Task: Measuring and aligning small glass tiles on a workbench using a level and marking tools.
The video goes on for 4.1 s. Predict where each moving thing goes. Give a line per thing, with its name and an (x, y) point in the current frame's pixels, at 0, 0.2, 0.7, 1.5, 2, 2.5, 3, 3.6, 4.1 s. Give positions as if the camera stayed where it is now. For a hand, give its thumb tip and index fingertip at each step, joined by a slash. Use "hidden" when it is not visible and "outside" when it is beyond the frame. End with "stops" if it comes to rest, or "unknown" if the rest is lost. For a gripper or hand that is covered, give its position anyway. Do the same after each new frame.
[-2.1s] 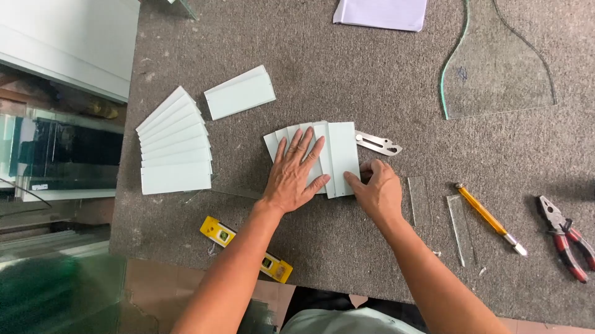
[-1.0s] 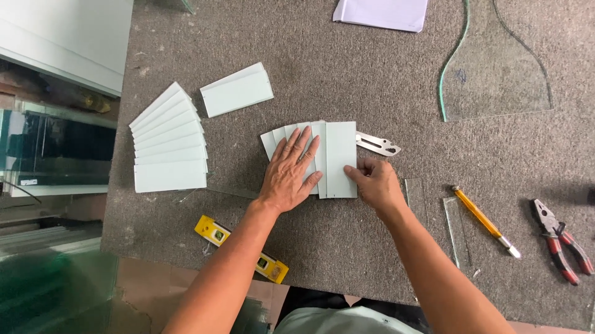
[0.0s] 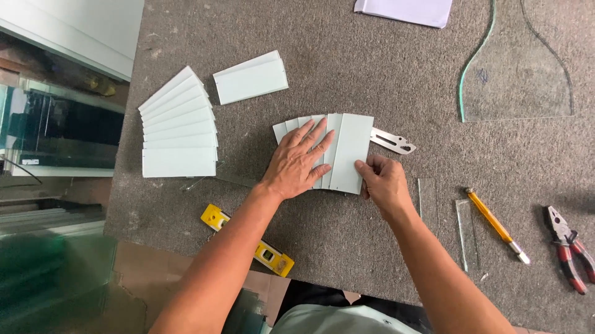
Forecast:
short clear glass strip: (427, 201) (427, 201) (427, 201) (424, 193) (395, 189) (368, 205) (366, 209) (362, 216) (373, 209)
right hand: (359, 161)/(359, 175) (360, 162)/(361, 175) (358, 167)/(361, 174) (423, 216)/(441, 220) (392, 210)/(396, 213) (358, 211)/(364, 217) (361, 229)/(360, 231) (356, 238)/(364, 246) (363, 229)/(374, 241)

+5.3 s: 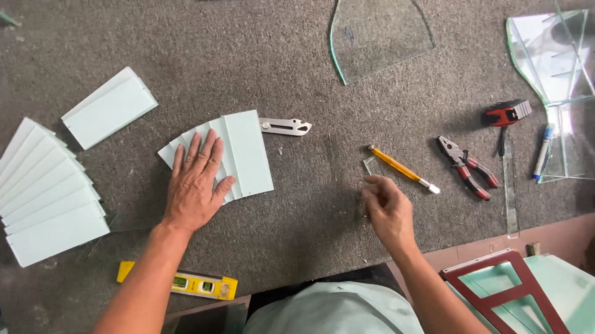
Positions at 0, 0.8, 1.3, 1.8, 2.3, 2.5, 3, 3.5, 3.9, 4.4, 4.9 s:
orange and black tape measure: (506, 113) (506, 113) (506, 113) (506, 113) (506, 113) (506, 113) (506, 113) (506, 113) (506, 113) (505, 106) (398, 246)
longer clear glass strip: (377, 176) (374, 186) (292, 186) (276, 200) (279, 204) (279, 204) (279, 204) (276, 199) stops
left hand: (235, 178)/(222, 140) (235, 178)/(222, 141) (235, 176)/(222, 140) (236, 178)/(223, 139) (236, 176)/(223, 139) (234, 177)/(222, 139) (229, 176)/(220, 141) (246, 230)/(220, 205) (301, 280)/(297, 254) (369, 276)/(356, 252) (413, 256)/(396, 248)
right hand: (366, 193)/(367, 183) (371, 207)/(386, 205) (294, 207)/(300, 199) (276, 209)/(280, 204) (268, 210)/(284, 205) (266, 215)/(288, 209) (269, 217)/(289, 217) (417, 190)/(415, 183) (504, 142)/(542, 103) (489, 119)/(514, 94) (391, 259)/(396, 233)

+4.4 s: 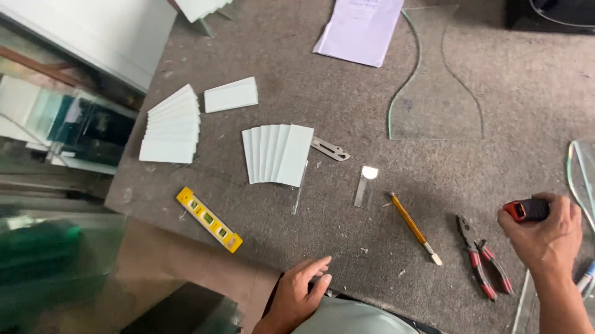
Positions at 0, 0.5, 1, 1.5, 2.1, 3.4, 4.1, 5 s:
orange and black tape measure: (527, 211) (367, 274) (321, 279) (316, 277) (353, 269) (353, 255) stops
left hand: (328, 276)/(331, 258) (369, 278)/(362, 272) (308, 267)/(308, 269) (258, 252)/(256, 243) (243, 219)/(241, 212) (272, 187)/(276, 160) (274, 183)/(277, 160) (271, 182)/(275, 160)
right hand: (505, 215)/(537, 201) (358, 285)/(372, 266) (310, 282)/(320, 276) (315, 285)/(317, 267) (334, 267)/(344, 262) (308, 176)/(312, 179) (308, 176)/(310, 179) (286, 204)/(294, 207)

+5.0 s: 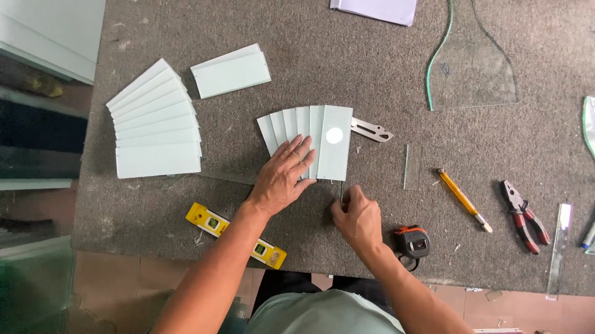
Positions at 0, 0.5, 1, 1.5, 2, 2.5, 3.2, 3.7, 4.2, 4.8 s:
yellow spirit level: (236, 236) (236, 236) (236, 236) (236, 236) (236, 236) (245, 234) (307, 241) (342, 146) stops
left hand: (316, 180)/(316, 154) (316, 181)/(314, 154) (316, 181)/(315, 155) (316, 181)/(315, 155) (318, 182)/(315, 154) (240, 224)/(210, 227) (291, 254)/(247, 218) (170, 200)/(121, 209) (157, 202)/(113, 213) (154, 203)/(113, 215)
right hand: (336, 203)/(345, 205) (340, 188)/(344, 193) (340, 188)/(343, 193) (338, 187)/(342, 192) (333, 190)/(342, 194) (349, 256)/(358, 260) (303, 266)/(323, 269) (337, 158)/(342, 168) (378, 180)/(371, 200) (345, 190)/(352, 217)

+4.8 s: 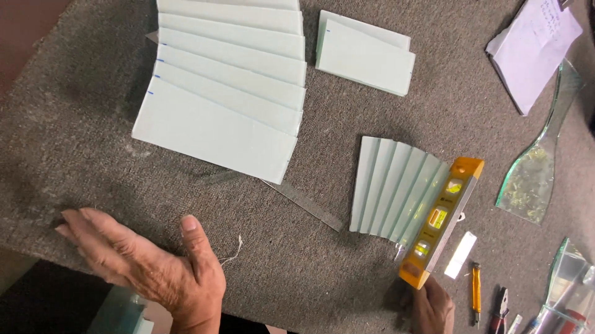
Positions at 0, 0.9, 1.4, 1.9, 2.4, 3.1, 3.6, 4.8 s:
yellow spirit level: (441, 221) (441, 221) (441, 221) (441, 221) (441, 221) (441, 221) (435, 222) (418, 206)
left hand: (190, 219)/(86, 213) (193, 223)/(92, 218) (190, 242)/(93, 229) (286, 317)/(238, 298) (465, 224)/(456, 208) (450, 161)/(451, 160) (429, 287)/(435, 250) (47, 115)/outside
right hand: (409, 266)/(400, 296) (457, 271)/(437, 285) (431, 281)/(426, 288) (430, 312)/(431, 313) (404, 282)/(413, 278) (403, 267)/(410, 266) (425, 250)/(431, 257) (413, 298)/(401, 312)

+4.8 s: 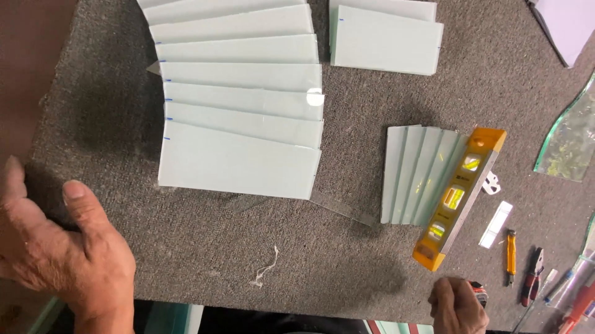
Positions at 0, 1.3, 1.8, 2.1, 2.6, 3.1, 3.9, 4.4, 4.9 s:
yellow spirit level: (459, 199) (459, 199) (459, 199) (459, 199) (459, 199) (459, 199) (481, 205) (529, 267) (523, 240)
right hand: (445, 280)/(434, 293) (525, 244)/(525, 238) (503, 211)/(510, 200) (488, 194)/(504, 181) (493, 182)/(498, 171) (496, 183)/(497, 173) (531, 219)/(535, 207) (517, 281)/(516, 287) (477, 263)/(482, 256)

